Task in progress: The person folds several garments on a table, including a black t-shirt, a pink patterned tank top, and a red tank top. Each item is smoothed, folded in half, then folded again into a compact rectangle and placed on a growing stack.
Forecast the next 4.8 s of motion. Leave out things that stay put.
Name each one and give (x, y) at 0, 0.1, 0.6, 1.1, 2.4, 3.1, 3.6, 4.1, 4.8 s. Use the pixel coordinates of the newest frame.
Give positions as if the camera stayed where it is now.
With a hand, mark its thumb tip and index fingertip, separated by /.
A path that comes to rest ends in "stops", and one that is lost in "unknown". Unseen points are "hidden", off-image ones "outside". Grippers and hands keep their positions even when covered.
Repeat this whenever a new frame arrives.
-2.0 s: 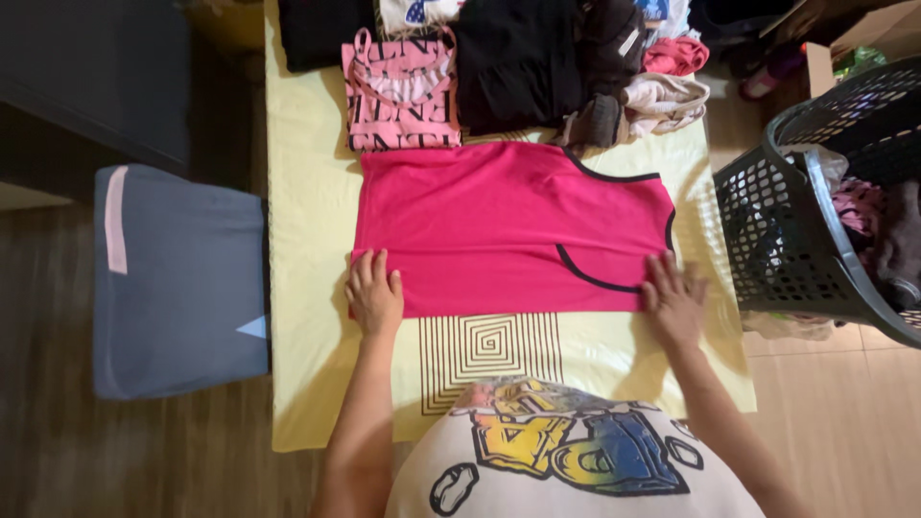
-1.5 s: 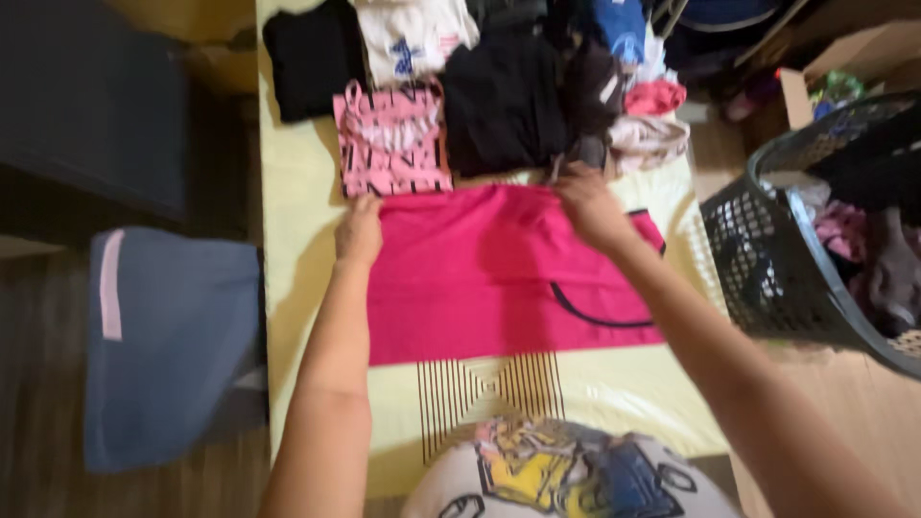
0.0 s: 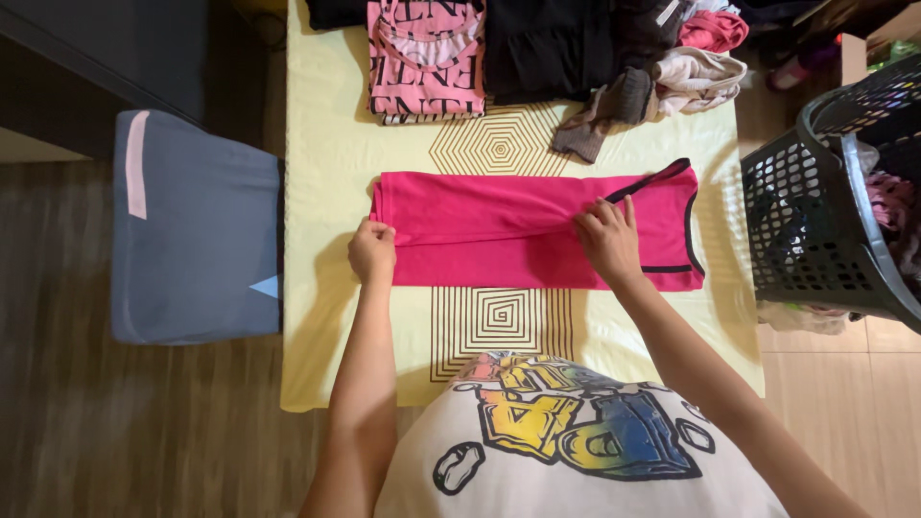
red-pink tank top with black trim: (530, 230) (529, 231) (529, 231) (532, 237) (532, 236) (532, 236) (523, 244) (558, 239) (574, 245)
left hand: (389, 227)/(382, 228) (382, 222)/(377, 222) (409, 241)/(411, 231) (387, 238)/(374, 230) (382, 228)/(362, 226) (386, 218)/(366, 219) (382, 251)/(374, 246) (501, 243)/(485, 219) (483, 250)/(465, 240)
right hand: (577, 226)/(578, 218) (574, 236)/(572, 226) (686, 216)/(680, 198) (686, 197)/(687, 193) (570, 272)/(560, 250) (574, 277)/(560, 253) (564, 284)/(543, 254) (551, 241)/(535, 242) (557, 245)/(559, 247)

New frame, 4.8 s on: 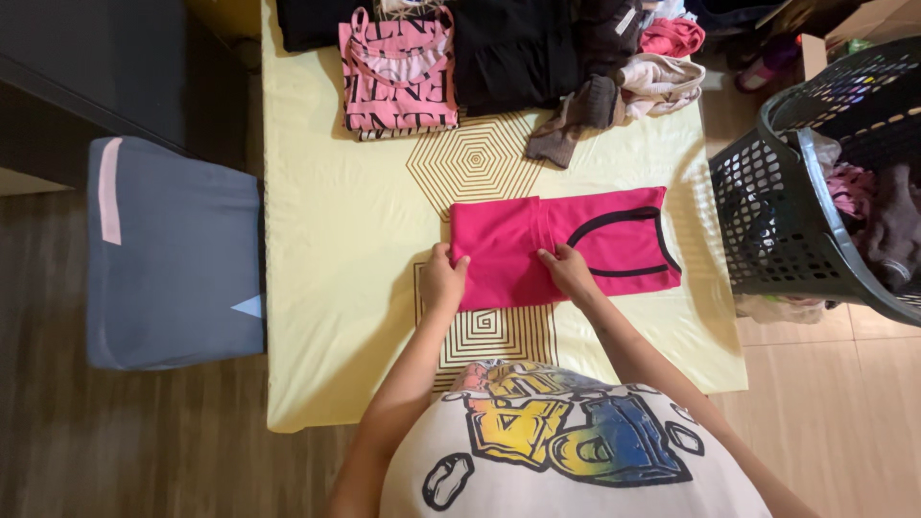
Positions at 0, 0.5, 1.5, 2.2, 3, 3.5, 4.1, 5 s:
red-pink tank top with black trim: (558, 248) (563, 247) (562, 243) (559, 246) (564, 267) (559, 269) (559, 271) (437, 223)
left hand: (468, 258)/(450, 249) (463, 235)/(449, 220) (491, 246)/(478, 213) (464, 251)/(451, 247) (554, 265)/(548, 232) (539, 281)/(531, 245) (533, 267)/(528, 244) (435, 269)/(429, 247)
right hand: (541, 249)/(544, 251) (535, 276)/(532, 245) (532, 283)/(519, 252) (518, 282)/(526, 245) (596, 262)/(595, 261) (579, 264)/(589, 235) (557, 275)/(559, 246) (530, 284)/(528, 271)

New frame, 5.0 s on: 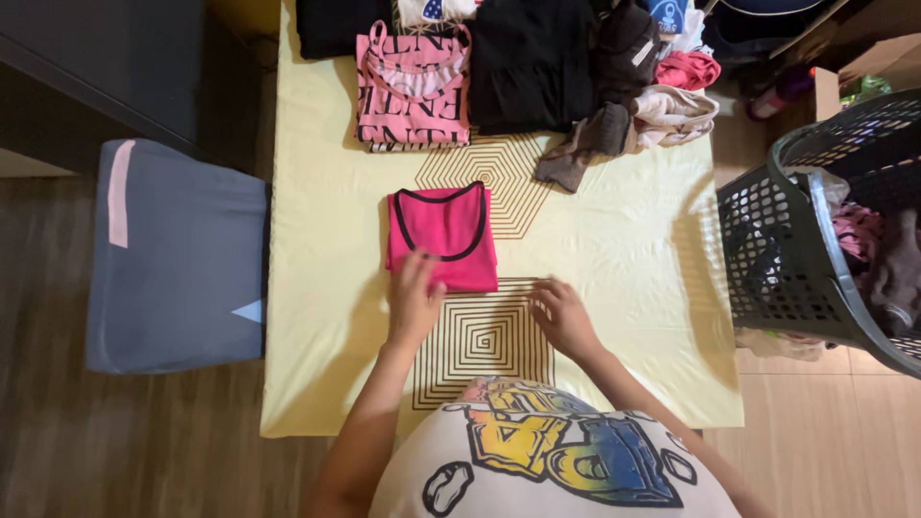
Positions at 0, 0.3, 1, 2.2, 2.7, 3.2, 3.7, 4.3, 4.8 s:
red-pink tank top with black trim: (442, 239) (451, 237) (416, 62) (429, 74) stops
pink shorts with black letters: (856, 230) (856, 230) (856, 230) (856, 230) (856, 230) (856, 230) (837, 237) outside (753, 226)
left hand: (436, 285)/(432, 263) (428, 257)/(400, 249) (381, 89)/(361, 62) (453, 144)/(447, 111) (520, 292)/(526, 259) (515, 294)/(522, 262) (516, 295)/(523, 262) (527, 290)/(535, 256) (565, 273)/(565, 245)
right hand: (531, 307)/(530, 293) (492, 253)/(505, 249) (464, 100)/(463, 101) (496, 206)/(487, 172) (765, 253)/(765, 247) (816, 246)/(815, 236) (824, 262)/(826, 261) outside unknown

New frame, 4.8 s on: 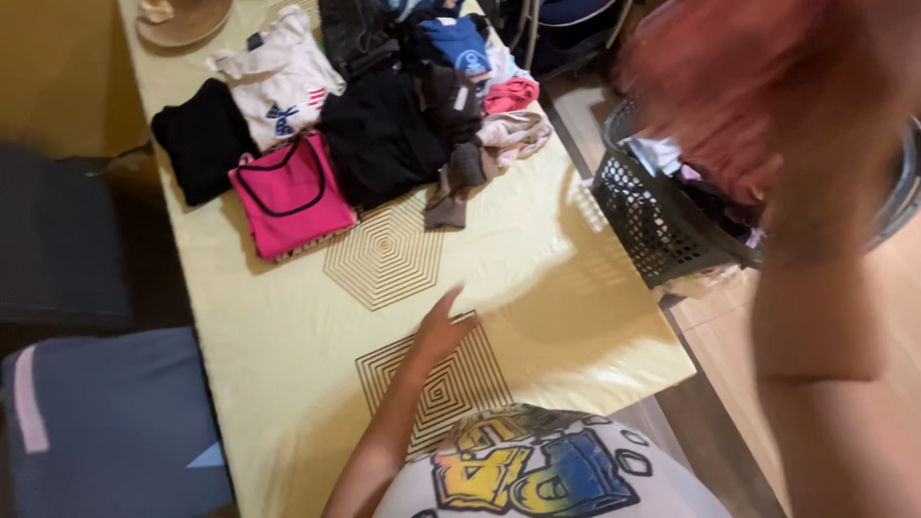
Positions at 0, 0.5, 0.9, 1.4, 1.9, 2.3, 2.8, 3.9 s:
pink shorts with black letters: (599, 213) (466, 314) (461, 322) (427, 307) (318, 225) (300, 257) (277, 347) (272, 389)
left hand: (474, 314)/(467, 288) (358, 329)/(371, 317) (373, 326)/(361, 315) (329, 321)/(308, 325) (78, 271)/(79, 256) (93, 326)/(56, 315) (188, 242)/(192, 222) (303, 296)/(290, 277)

